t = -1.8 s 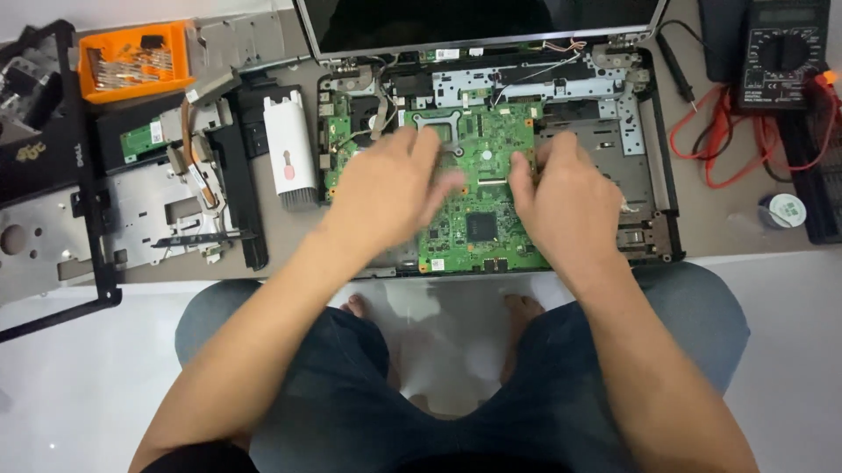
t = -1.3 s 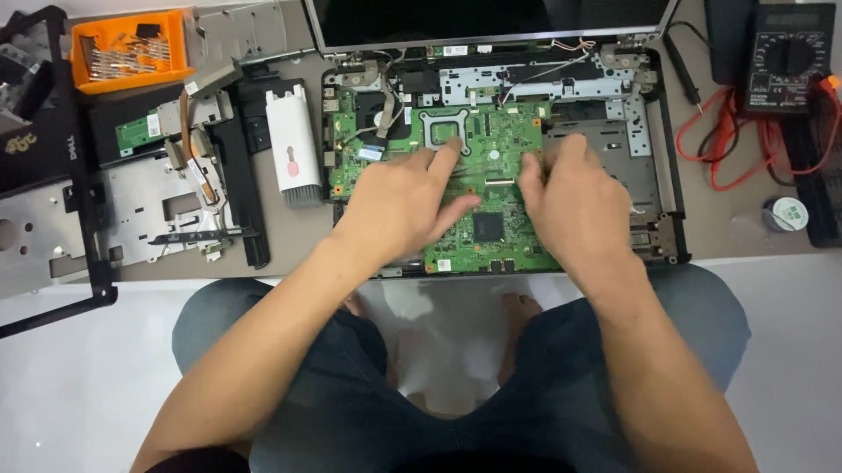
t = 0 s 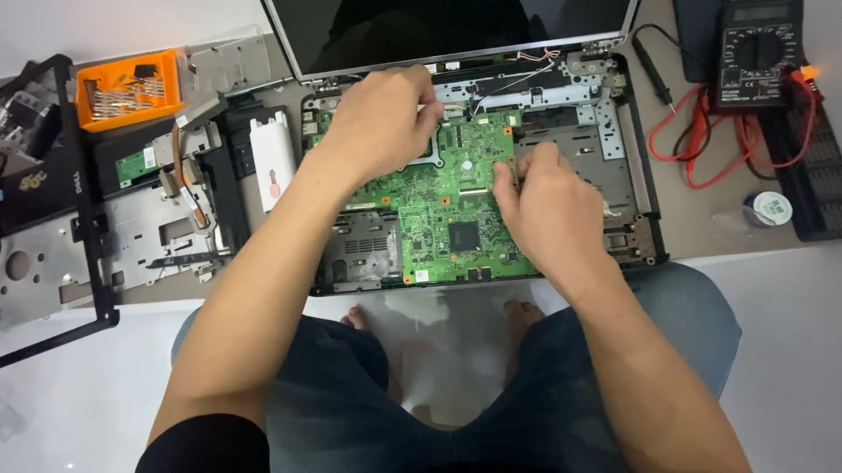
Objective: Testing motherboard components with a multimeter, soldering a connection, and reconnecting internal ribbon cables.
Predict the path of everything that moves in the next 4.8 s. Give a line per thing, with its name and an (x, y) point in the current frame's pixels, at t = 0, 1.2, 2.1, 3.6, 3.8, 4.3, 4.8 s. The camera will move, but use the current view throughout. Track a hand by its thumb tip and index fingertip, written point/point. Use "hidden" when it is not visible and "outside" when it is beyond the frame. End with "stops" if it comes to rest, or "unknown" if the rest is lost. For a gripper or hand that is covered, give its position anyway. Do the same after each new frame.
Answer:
short white ribbon cable: (467, 108) (468, 114) (464, 113) (441, 114) stops
left hand: (429, 110)/(419, 105) (439, 110)/(432, 115) (442, 105)/(436, 114) (414, 222)/(400, 197) (417, 222)/(403, 201) (402, 217)/(391, 194) (411, 134)/(406, 130)
right hand: (505, 166)/(532, 176) (504, 166)/(531, 179) (501, 165)/(527, 180) (472, 204)/(497, 158) (473, 206)/(492, 157) (462, 223)/(470, 178) (462, 222)/(477, 176)

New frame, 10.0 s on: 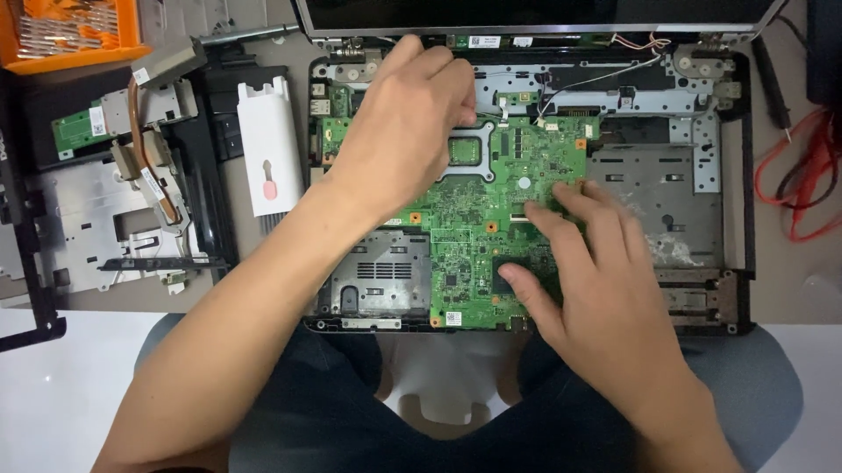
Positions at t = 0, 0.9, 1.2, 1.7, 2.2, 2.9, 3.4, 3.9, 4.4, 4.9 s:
left hand: (456, 109)/(463, 109) (448, 105)/(448, 103) (455, 101)/(455, 101) (457, 101)/(454, 102) (454, 102)/(450, 101) (452, 102)/(446, 106) (455, 103)/(448, 113) (450, 110)/(458, 110) (455, 104)/(458, 108) (456, 108)/(456, 114)

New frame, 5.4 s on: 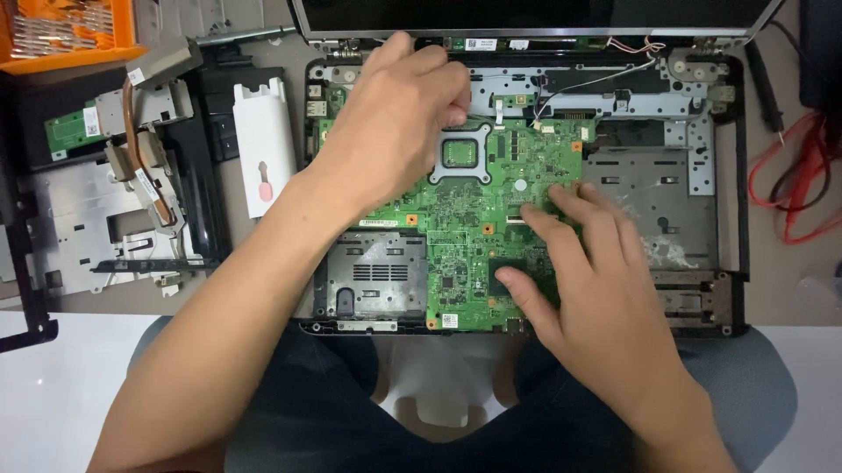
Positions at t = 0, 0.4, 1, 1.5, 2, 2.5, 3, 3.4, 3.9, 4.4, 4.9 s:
metal tweezers: (480, 116) (474, 113) (480, 115) (481, 112) (484, 108) (485, 138) stops
short white ribbon cable: (499, 110) (500, 111) (499, 110) (499, 108) (503, 108) (527, 112) (531, 116) stops
left hand: (453, 112)/(452, 118) (447, 105)/(448, 102) (453, 109)/(458, 107) (462, 110)/(459, 106) (464, 106)/(464, 94) (476, 147)/(463, 130) stops
right hand: (502, 276)/(528, 211) (503, 278)/(529, 212) (505, 276)/(528, 211) (502, 275)/(528, 209) (505, 279)/(534, 210) (564, 106)/(534, 95) (579, 100)/(542, 106) (579, 97)/(536, 98) (582, 90)/(545, 101) stops

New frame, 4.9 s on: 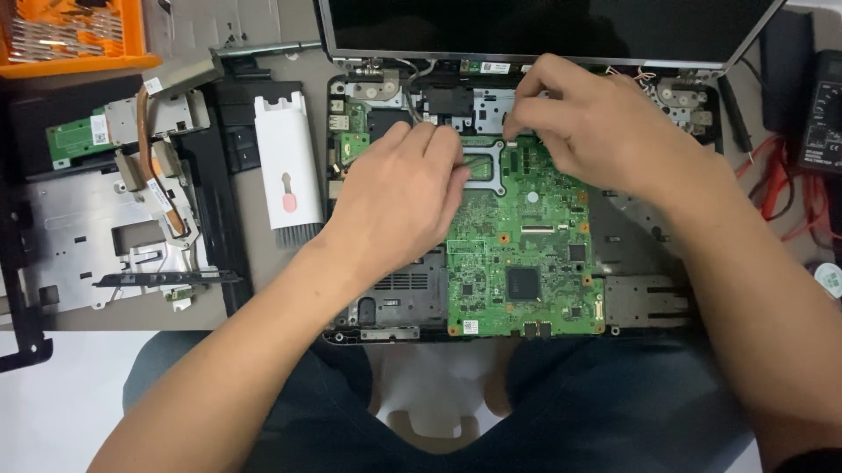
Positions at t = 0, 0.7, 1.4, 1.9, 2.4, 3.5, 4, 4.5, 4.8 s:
metal tweezers: (468, 158) (466, 159) (467, 162) (382, 32) (394, 143) (387, 135) (387, 140) (385, 161) (390, 159)
short white ribbon cable: (512, 139) (508, 127) (506, 129) (496, 130) (483, 131) stops
grey display cable with blue tab: (409, 102) (409, 102) (409, 102) (409, 102) (409, 102) (402, 136) stops
left hand: (459, 169)/(452, 158) (457, 167)/(449, 156) (457, 170)/(449, 154) (362, 68)/(346, 31) (397, 184)/(390, 154) (393, 167)/(392, 143) (394, 164)/(389, 147) (391, 180)/(380, 166) (380, 177)/(384, 160)
right hand: (548, 120)/(520, 127) (528, 140)/(522, 108) (525, 140)/(524, 108) (524, 138)/(524, 95) (504, 266)/(497, 242) (497, 267)/(489, 243) (479, 311)/(481, 248) stops

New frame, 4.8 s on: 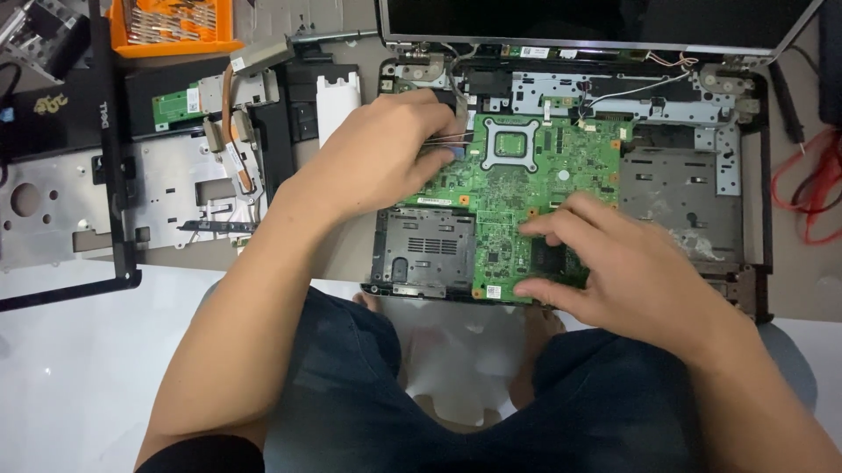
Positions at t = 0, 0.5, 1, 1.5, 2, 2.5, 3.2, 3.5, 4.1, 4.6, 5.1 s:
metal tweezers: (449, 139) (452, 142) (454, 133) (456, 124) (449, 124) (448, 125) (439, 131) (444, 131) (450, 147) (461, 154) (458, 151)
left hand: (438, 157)/(443, 140) (440, 156)/(438, 147) (438, 152)/(442, 148) (437, 156)/(444, 145) (438, 157)/(438, 145) (439, 157)/(439, 143) (438, 156)/(435, 144) (438, 155)/(437, 142) (440, 164)/(439, 161) stops

